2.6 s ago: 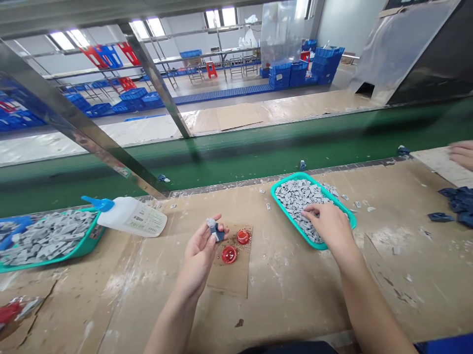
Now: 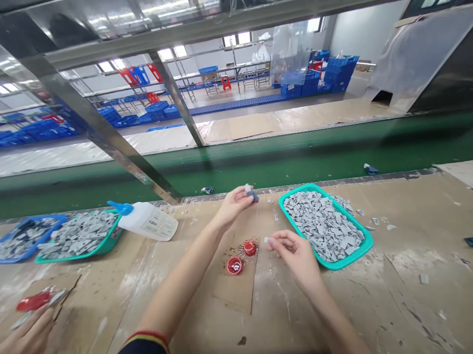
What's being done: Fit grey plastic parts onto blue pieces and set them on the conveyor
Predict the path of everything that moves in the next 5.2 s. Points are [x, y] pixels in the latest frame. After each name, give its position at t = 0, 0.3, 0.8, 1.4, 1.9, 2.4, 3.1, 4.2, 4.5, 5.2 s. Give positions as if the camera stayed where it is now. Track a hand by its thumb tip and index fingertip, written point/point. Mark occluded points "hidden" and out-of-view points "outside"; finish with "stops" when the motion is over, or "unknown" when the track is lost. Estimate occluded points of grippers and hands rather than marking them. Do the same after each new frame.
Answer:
blue piece with grey tip: [251, 194] [221, 263] [207, 287] [217, 278] [219, 251] [212, 211] [186, 191] stops
blue piece with grey tip: [370, 169] [370, 169] [370, 169] [370, 169] [370, 169] [370, 169] [370, 169] [370, 169] [370, 169] [262, 174]
small grey plastic part: [267, 240] [257, 252] [246, 268] [249, 268] hidden hidden hidden hidden hidden hidden
small grey plastic part: hidden hidden hidden hidden hidden hidden [267, 239] [252, 250] [255, 247] [265, 238]
left hand: [256, 197]/[255, 190] [239, 259]/[234, 248] [243, 277]/[239, 264] [246, 271]/[238, 239] [225, 250]/[207, 232] [215, 211]/[203, 201] [218, 202]/[212, 194] [209, 228]/[206, 219] [225, 201]/[226, 195] [265, 179]/[262, 182]
right hand: [269, 239]/[270, 243] [261, 251]/[262, 252] [246, 267]/[250, 268] [254, 261]/[252, 270] [330, 221]/[330, 222] [314, 218]/[316, 218] [268, 241]/[269, 241] [251, 249]/[255, 251] [254, 247]/[258, 250] [267, 239]/[268, 242]

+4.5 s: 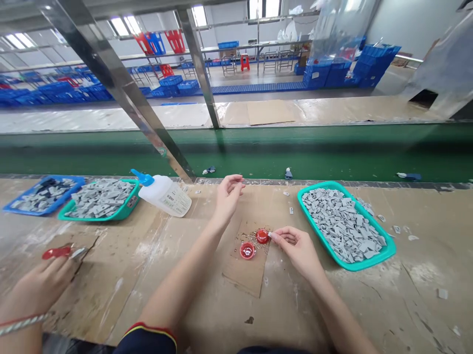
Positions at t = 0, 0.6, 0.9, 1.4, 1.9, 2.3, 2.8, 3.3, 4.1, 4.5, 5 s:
blue piece with grey tip: [288, 174] [284, 163] [277, 196] [280, 243] [288, 252] [288, 231] [263, 220] [241, 209] [260, 170] stops
blue piece with grey tip: [409, 177] [409, 177] [409, 177] [409, 177] [409, 177] [409, 177] [409, 177] [409, 177] [409, 177] [301, 175] [299, 171]
small grey plastic part: [271, 234] [283, 227] [292, 227] [284, 244] [286, 251] [287, 236] hidden hidden hidden hidden hidden
small grey plastic part: hidden hidden hidden hidden hidden hidden hidden hidden [304, 226] [285, 237] [278, 232]
left hand: [244, 184]/[245, 178] [285, 168]/[281, 171] [268, 204]/[265, 195] [276, 247]/[265, 232] [291, 263]/[277, 249] [288, 243]/[286, 227] [258, 222]/[261, 209] [238, 210]/[238, 199] [297, 170]/[295, 163] [296, 171]/[295, 170] [299, 177]/[300, 174]
right hand: [271, 234]/[273, 237] [286, 228]/[285, 231] [297, 229]/[294, 233] [289, 247]/[288, 248] [287, 251]/[288, 244] [292, 238]/[288, 234] [365, 221]/[356, 218] [326, 222]/[326, 218] [308, 228]/[301, 223] [287, 238]/[287, 238] [280, 233]/[281, 235]

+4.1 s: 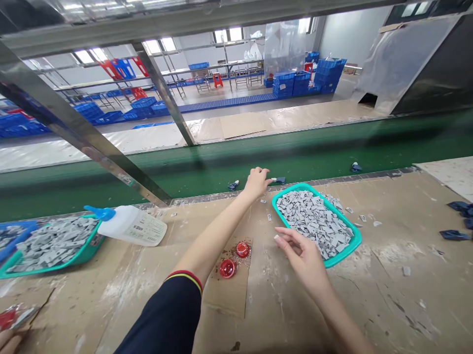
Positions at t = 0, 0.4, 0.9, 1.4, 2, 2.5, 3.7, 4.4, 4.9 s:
blue piece with grey tip: [279, 180] [271, 184] [267, 182] [204, 240] [191, 281] [214, 281] outside outside [225, 191]
small grey plastic part: [277, 237] [261, 251] [254, 247] [247, 251] [246, 254] [241, 263] hidden hidden hidden
left hand: [270, 180]/[269, 173] [271, 180]/[270, 179] [273, 186]/[274, 183] [219, 242]/[214, 235] [206, 279]/[205, 268] [230, 277]/[224, 267] [259, 341]/[255, 321] outside/[198, 331] [227, 190]/[227, 180]
right hand: [279, 239]/[275, 234] [263, 252]/[264, 251] [255, 248]/[258, 250] [246, 254]/[250, 254] [246, 254]/[249, 255] [244, 265]/[246, 267] [262, 348]/[269, 339] [321, 233]/[322, 232] [312, 226]/[311, 228]

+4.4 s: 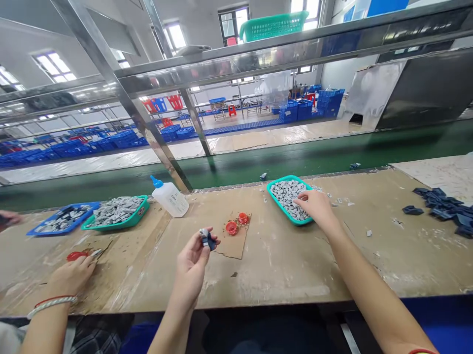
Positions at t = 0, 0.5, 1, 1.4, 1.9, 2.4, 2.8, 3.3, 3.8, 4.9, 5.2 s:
blue piece with grey tip: [208, 239] [230, 166] [194, 164] [194, 164] [194, 164] [194, 164] [194, 164] [194, 164] [194, 164] hidden hidden
blue piece with grey tip: [263, 177] [263, 177] [244, 169] [208, 173] [203, 203] [220, 202] [221, 200] [223, 192] [215, 179] [209, 166] [207, 163]
blue piece with grey tip: [356, 166] [356, 166] [356, 166] [356, 166] [356, 166] [356, 166] [356, 166] [356, 166] [356, 166] [356, 166] [306, 170]
small grey plastic part: hidden hidden [265, 192] [244, 209] [242, 213] [237, 210] [236, 212] [239, 211] hidden hidden hidden
small grey plastic part: hidden hidden hidden hidden hidden hidden hidden hidden hidden [254, 204] [244, 210]
left hand: [212, 242]/[210, 228] [234, 177]/[234, 171] [250, 173]/[249, 171] [220, 191]/[218, 188] [212, 219]/[209, 216] [232, 217]/[229, 213] [235, 217]/[231, 211] [236, 211]/[237, 204] [220, 203]/[220, 196] [242, 174]/[244, 169] [272, 177]/[270, 175]
right hand: [296, 198]/[299, 200] [292, 198]/[293, 201] [267, 188]/[268, 193] [245, 206]/[247, 210] [241, 210]/[245, 215] [239, 206]/[242, 212] [235, 208]/[239, 214] [245, 198]/[243, 208] [290, 188]/[291, 188] [256, 202]/[254, 207] [244, 208]/[247, 214]

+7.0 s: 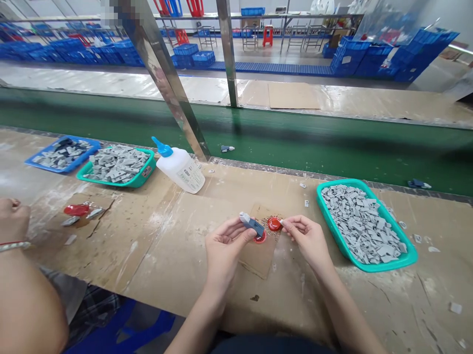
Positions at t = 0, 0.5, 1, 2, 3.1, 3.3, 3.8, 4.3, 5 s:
blue piece with grey tip: [252, 225] [253, 227] [261, 231] [259, 213] [244, 157] stops
blue piece with grey tip: [419, 184] [419, 184] [419, 184] [419, 184] [419, 184] [459, 171] [226, 214] [235, 249] [260, 250]
small grey plastic part: [282, 222] [279, 222] [280, 231] [266, 218] hidden hidden hidden hidden hidden
small grey plastic part: hidden hidden hidden hidden [348, 236] [341, 252] [289, 228] [277, 224] [277, 244]
left hand: [256, 230]/[248, 217] [256, 232]/[248, 219] [266, 237]/[258, 224] [271, 222]/[269, 204] [333, 164]/[334, 157] [338, 164]/[336, 158] [231, 216]/[223, 205] [241, 250]/[233, 242] [267, 254]/[257, 245]
right hand: [284, 221]/[284, 224] [282, 221]/[282, 225] [284, 232]/[286, 236] [319, 212]/[305, 218] [355, 234]/[346, 236] [349, 252]/[341, 254] [294, 227]/[292, 229] [279, 223]/[279, 226] [280, 245]/[281, 250]

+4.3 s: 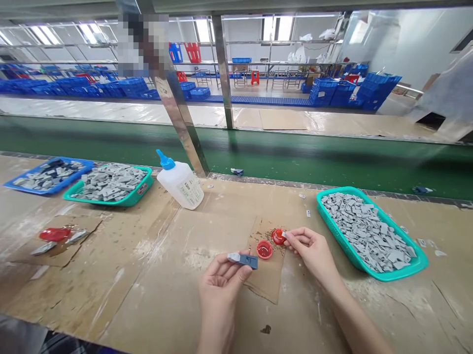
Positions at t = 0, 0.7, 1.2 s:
blue piece with grey tip: [243, 260] [273, 258] [293, 266]
small grey plastic part: [284, 234] [287, 253] [291, 266]
left hand: [250, 263]/[239, 255] [278, 265]/[266, 256] [289, 272]/[279, 262]
right hand: [286, 232]/[286, 236] [292, 253]/[292, 260] [292, 262]/[298, 269]

